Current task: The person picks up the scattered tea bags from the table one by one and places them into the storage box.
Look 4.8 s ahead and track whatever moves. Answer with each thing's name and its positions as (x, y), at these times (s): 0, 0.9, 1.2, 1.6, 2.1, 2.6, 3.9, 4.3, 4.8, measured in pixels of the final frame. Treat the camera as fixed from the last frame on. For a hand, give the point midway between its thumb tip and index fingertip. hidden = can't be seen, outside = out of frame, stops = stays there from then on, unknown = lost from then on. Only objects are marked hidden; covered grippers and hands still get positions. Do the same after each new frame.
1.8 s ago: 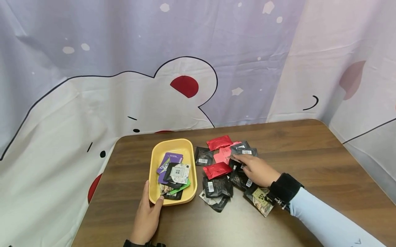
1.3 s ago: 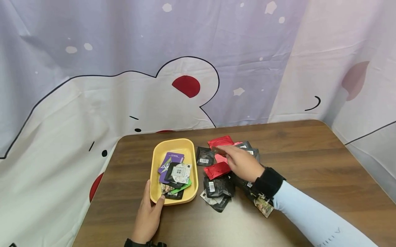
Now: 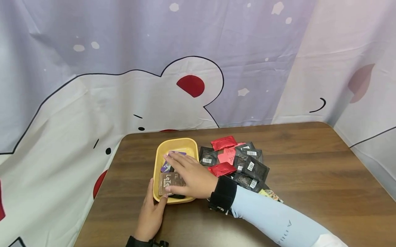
black tea bag: (256, 169) (256, 169) (254, 168) (253, 167) (252, 166) (253, 164) (178, 165) (176, 167) (180, 186)
right hand: (166, 173) (219, 164) (239, 162) (251, 169) (252, 169) (257, 162) (178, 174) (174, 174) (172, 180)

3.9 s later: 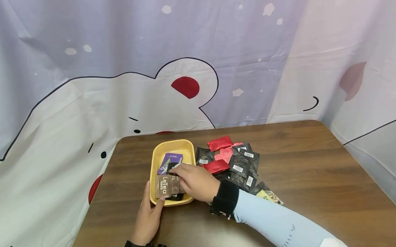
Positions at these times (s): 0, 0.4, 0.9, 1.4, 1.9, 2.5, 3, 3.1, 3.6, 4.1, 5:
black tea bag: (174, 167) (173, 168) (177, 188) stops
black and yellow tea bag: (267, 195) (267, 195) (267, 195) (267, 195) (265, 200) (264, 203) (262, 201) (262, 201) (257, 191) hidden hidden
right hand: (175, 176) (171, 176) (169, 183) (194, 182) (238, 190) (256, 206) (259, 203) (260, 202) (260, 193) (222, 181) (164, 179)

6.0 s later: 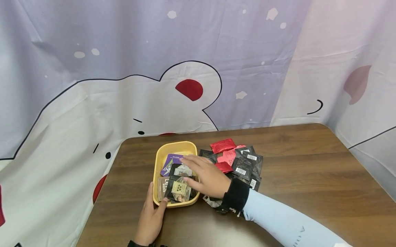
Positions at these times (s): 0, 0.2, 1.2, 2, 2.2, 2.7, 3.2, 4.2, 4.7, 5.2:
red tea bag: (223, 167) (223, 167) (212, 172) (215, 164) (212, 160) (180, 166) (167, 178) (174, 195) stops
right hand: (183, 170) (194, 166) (214, 173) (214, 165) (211, 161) (181, 167) (167, 179) (178, 177) (212, 168) (243, 171)

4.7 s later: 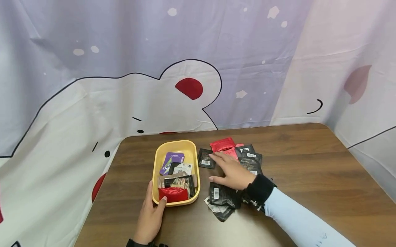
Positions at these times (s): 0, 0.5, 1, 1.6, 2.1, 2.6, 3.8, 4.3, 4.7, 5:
black tea bag: (252, 167) (248, 170) (248, 170) (247, 167) (245, 162) (204, 163) (179, 160) stops
right hand: (212, 167) (243, 170) (246, 172) (248, 167) (244, 160) (206, 165) (167, 173) (179, 171) (205, 167) (227, 164)

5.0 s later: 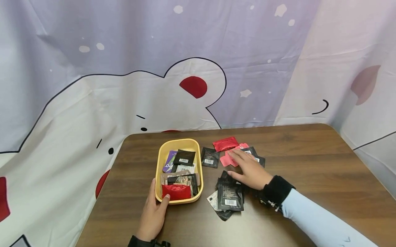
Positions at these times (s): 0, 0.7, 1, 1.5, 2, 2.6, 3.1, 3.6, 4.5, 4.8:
black tea bag: (258, 161) (252, 166) (252, 166) (250, 162) (249, 159) (214, 153) (179, 158) (176, 164) (183, 161) (183, 161)
right hand: (230, 163) (249, 168) (251, 168) (253, 163) (253, 160) (213, 155) (179, 160) (169, 163) (184, 166) (206, 169)

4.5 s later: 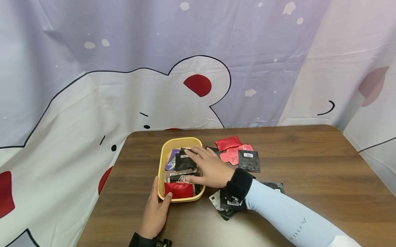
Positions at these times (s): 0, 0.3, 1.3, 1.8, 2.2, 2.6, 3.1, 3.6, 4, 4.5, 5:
black tea bag: (232, 200) (232, 200) (232, 197) (232, 192) (232, 184) (211, 172) (181, 163) (173, 157) (173, 155) (178, 161) (178, 161)
right hand: (187, 165) (209, 168) (228, 200) (229, 195) (229, 185) (210, 174) (184, 164) (175, 156) (172, 154) (176, 161) (206, 168)

